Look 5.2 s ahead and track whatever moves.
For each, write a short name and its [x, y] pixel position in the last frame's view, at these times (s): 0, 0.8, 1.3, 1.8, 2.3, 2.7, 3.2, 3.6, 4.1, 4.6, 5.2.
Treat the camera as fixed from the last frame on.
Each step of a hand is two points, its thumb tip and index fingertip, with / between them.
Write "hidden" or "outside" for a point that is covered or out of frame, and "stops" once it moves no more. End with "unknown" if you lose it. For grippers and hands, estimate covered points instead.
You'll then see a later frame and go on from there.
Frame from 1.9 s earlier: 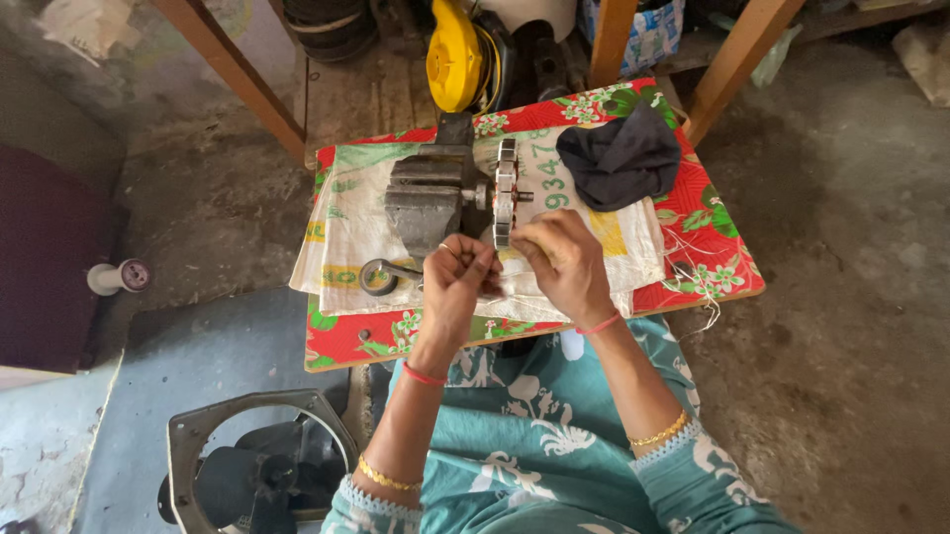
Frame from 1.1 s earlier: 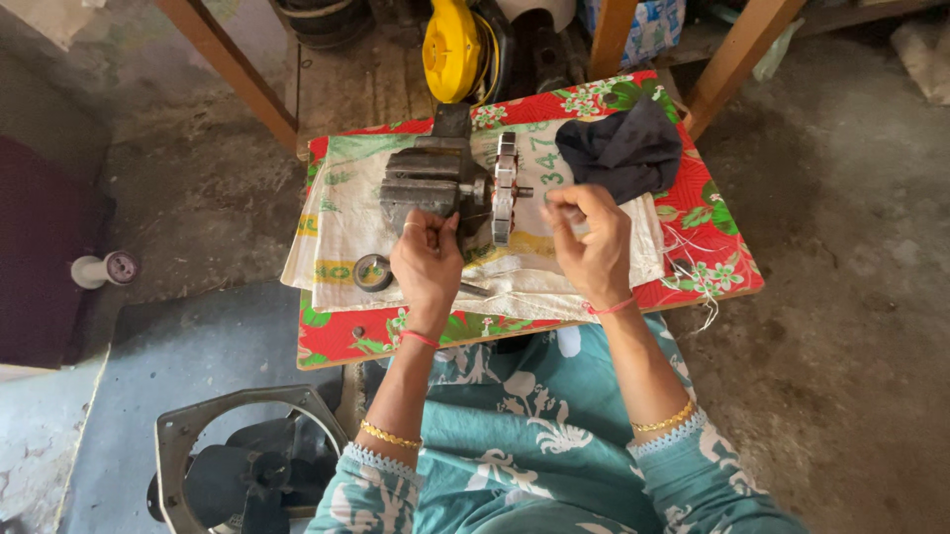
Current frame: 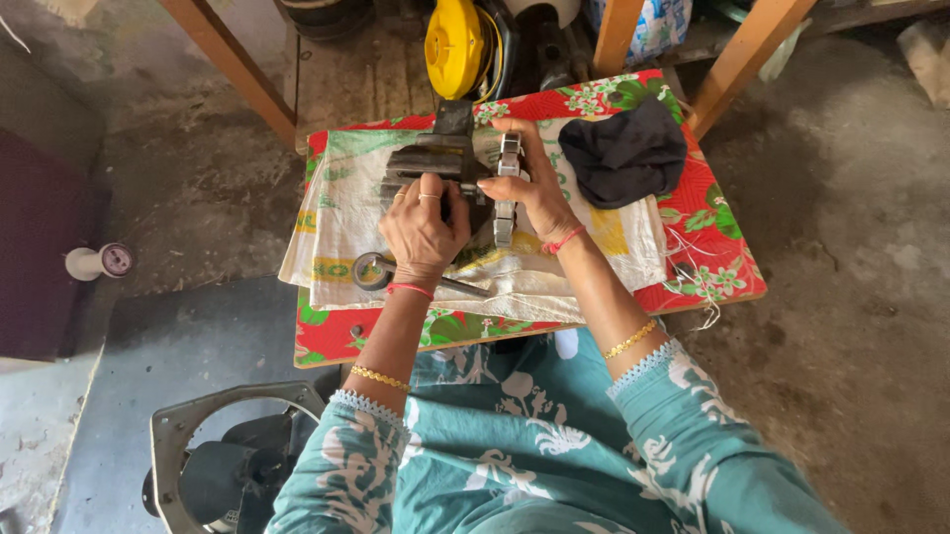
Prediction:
thin copper wire: hidden hidden hidden hidden hidden [462, 209] [500, 185] hidden hidden hidden [487, 202]
left hand: [452, 185]/[441, 195] [437, 162]/[428, 169] [440, 170]/[434, 177] [446, 214]/[441, 221] [430, 239]/[429, 238] [542, 244]/[500, 201] [530, 171]/[500, 130] [527, 166]/[494, 127] [527, 157]/[495, 121] [527, 159]/[497, 114] [478, 214]/[476, 188]
right hand: [488, 184]/[496, 124] [498, 172]/[510, 121] [503, 165]/[508, 126] [508, 166]/[508, 135] [507, 132]/[494, 149] [505, 131]/[497, 150] [502, 140]/[496, 146] [505, 126]/[505, 143] [504, 111]/[502, 135] [509, 99]/[496, 119] [521, 190]/[512, 199]

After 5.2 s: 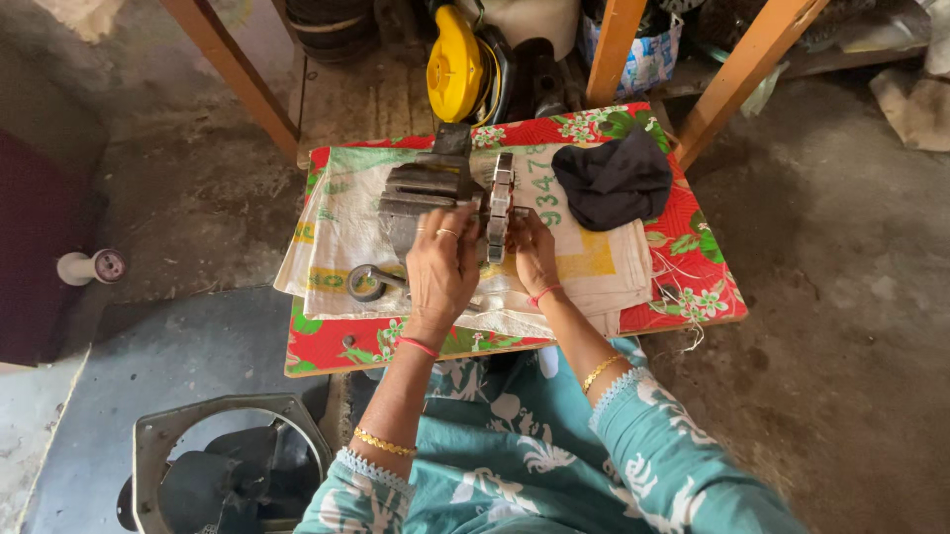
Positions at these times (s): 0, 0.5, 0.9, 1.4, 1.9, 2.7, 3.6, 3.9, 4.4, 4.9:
thin copper wire: [481, 220] [476, 221] [478, 207] [486, 209] [473, 216] [482, 299] [487, 257] [500, 243] [516, 233] [541, 265]
left hand: [471, 230]/[470, 204] [458, 216]/[450, 228] [461, 201]/[455, 208] [477, 205]/[473, 209] [447, 211]/[441, 221] [497, 366]/[494, 363] [477, 245]/[477, 244] [475, 241]/[482, 244] [476, 242]/[482, 244] [532, 252]/[525, 249]
right hand: [514, 210]/[505, 218] [513, 211]/[499, 221] [513, 212]/[507, 215] [521, 234]/[532, 199] [522, 241]/[515, 213] [473, 291]/[479, 273] [497, 270]/[493, 262] [516, 243]/[516, 242] [546, 221]/[548, 222] [555, 274]/[551, 274]

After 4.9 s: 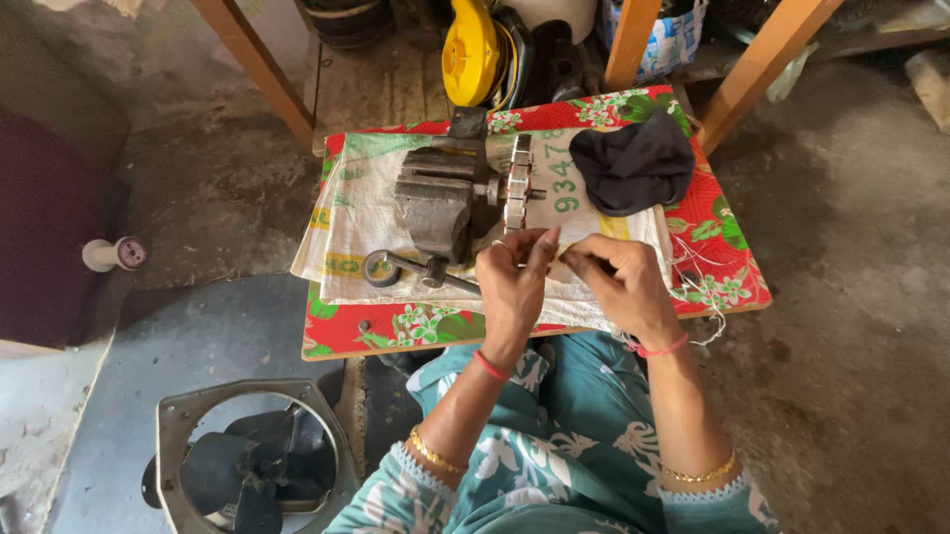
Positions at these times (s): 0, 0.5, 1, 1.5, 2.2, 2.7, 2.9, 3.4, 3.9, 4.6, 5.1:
thin copper wire: [560, 249] [531, 237] [542, 225] [515, 197] [492, 271] [506, 248] [508, 233] [517, 199] [487, 200] [445, 267] [487, 257]
left hand: [550, 236]/[543, 233] [544, 251]/[551, 238] [548, 237]/[544, 235] [496, 194]/[488, 198] [488, 288]/[487, 288] [494, 242]/[495, 237] [491, 232]/[496, 224] [487, 205]/[488, 209] [425, 200]/[423, 207] [417, 267]/[416, 275] [482, 235]/[490, 236]
right hand: [574, 259]/[569, 259] [560, 235]/[548, 223] [543, 239]/[538, 222] [532, 202]/[536, 199] [507, 277]/[492, 256] [514, 256]/[516, 253] [523, 238]/[526, 234] [536, 201]/[544, 198] [537, 198]/[540, 195] [477, 272]/[468, 266] [492, 275]/[489, 272]

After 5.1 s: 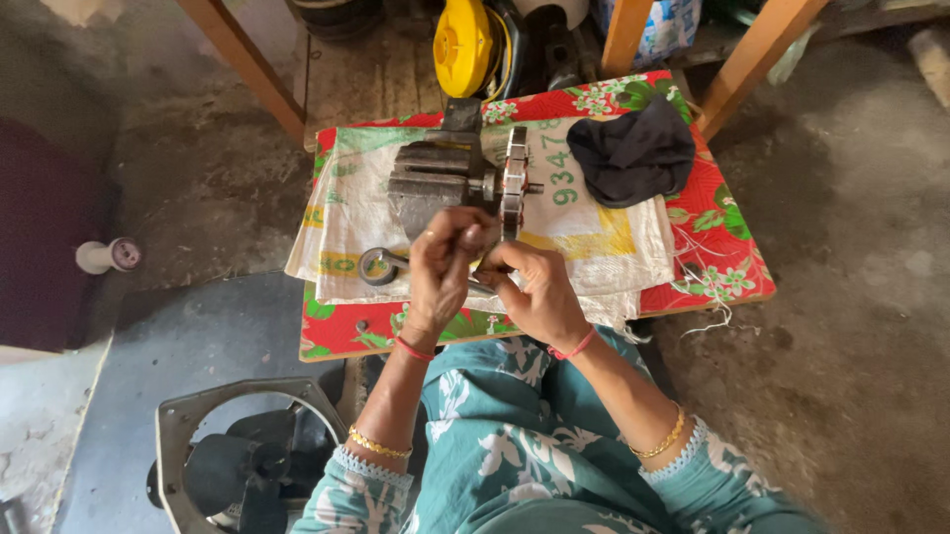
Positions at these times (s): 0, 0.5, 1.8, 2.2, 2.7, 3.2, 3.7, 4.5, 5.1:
thin copper wire: [484, 255] [513, 224] [484, 193] [478, 204] [483, 225] [487, 249] [516, 226] [508, 202] [460, 212]
left hand: [478, 233]/[486, 233] [489, 226]/[490, 220] [418, 179]/[425, 181] [425, 204]/[425, 218] [414, 242]/[422, 250] [479, 244]/[488, 240] [480, 226]/[487, 214] [476, 216]/[443, 242] [401, 228]/[380, 258]
right hand: [489, 273]/[486, 271] [527, 225]/[533, 224] [540, 199]/[538, 197] [537, 204]/[543, 203] [473, 262]/[466, 239] [496, 278]/[484, 275] [540, 229]/[543, 225] [539, 202]/[552, 200] [534, 194]/[537, 193]

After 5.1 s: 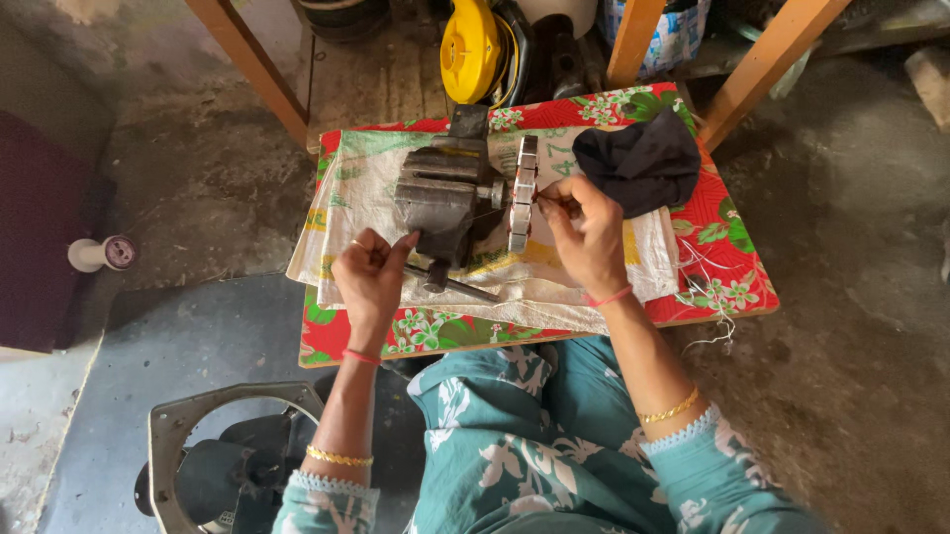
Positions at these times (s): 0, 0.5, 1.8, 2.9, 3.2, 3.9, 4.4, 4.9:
thin copper wire: [468, 220] [462, 229] [463, 230] [490, 235] [466, 267] [526, 235] [515, 195] [486, 207]
left hand: [407, 234]/[385, 264] [418, 244]/[396, 275] [420, 247]/[393, 273] [429, 281]/[403, 312] [442, 244]/[450, 255] [510, 229]/[497, 227] [454, 182]/[476, 191] [405, 185]/[412, 216]
right hand: [543, 203]/[546, 202] [500, 216]/[533, 213] [503, 217]/[526, 211] [453, 282]/[459, 243] [480, 298]/[471, 281] [555, 236]/[549, 233] [550, 199]/[551, 200] [542, 204]/[537, 195]

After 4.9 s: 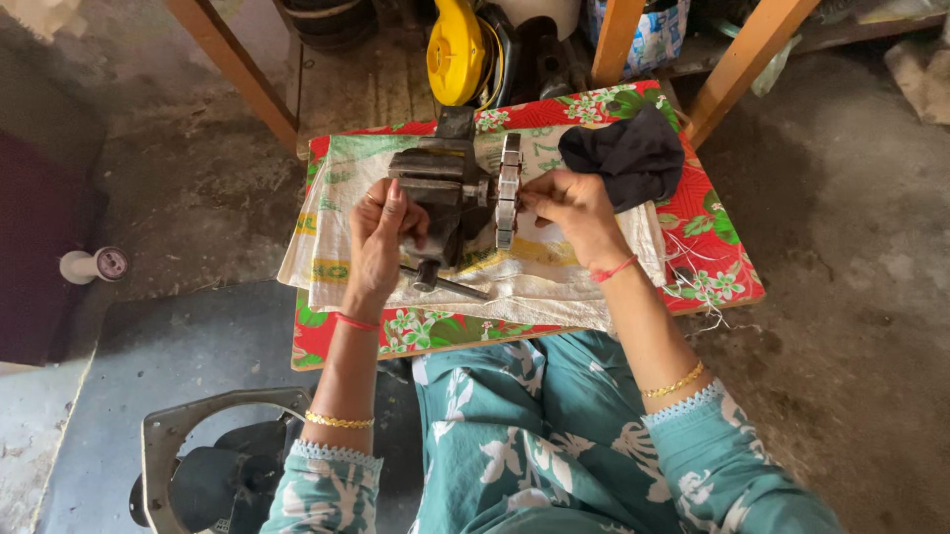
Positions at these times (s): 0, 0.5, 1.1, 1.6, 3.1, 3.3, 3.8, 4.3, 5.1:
thin copper wire: [472, 205] [455, 220] [431, 273] [477, 248] [449, 216] [447, 228] [481, 227] [492, 254] [518, 206]
left hand: [391, 185]/[399, 215] [338, 228]/[352, 252] [363, 274]/[366, 287] [441, 234]/[444, 240] [388, 227]/[382, 248] [397, 250]/[388, 271] [428, 268]/[420, 279] [490, 237]/[500, 235] [487, 225]/[486, 221]
right hand: [528, 201]/[523, 192] [553, 190]/[553, 185] [473, 263]/[478, 261] [522, 239]/[515, 244] [550, 186]/[548, 183] [520, 220]/[522, 219] [461, 272]/[455, 257] [488, 273]/[492, 269] [540, 206]/[547, 201]

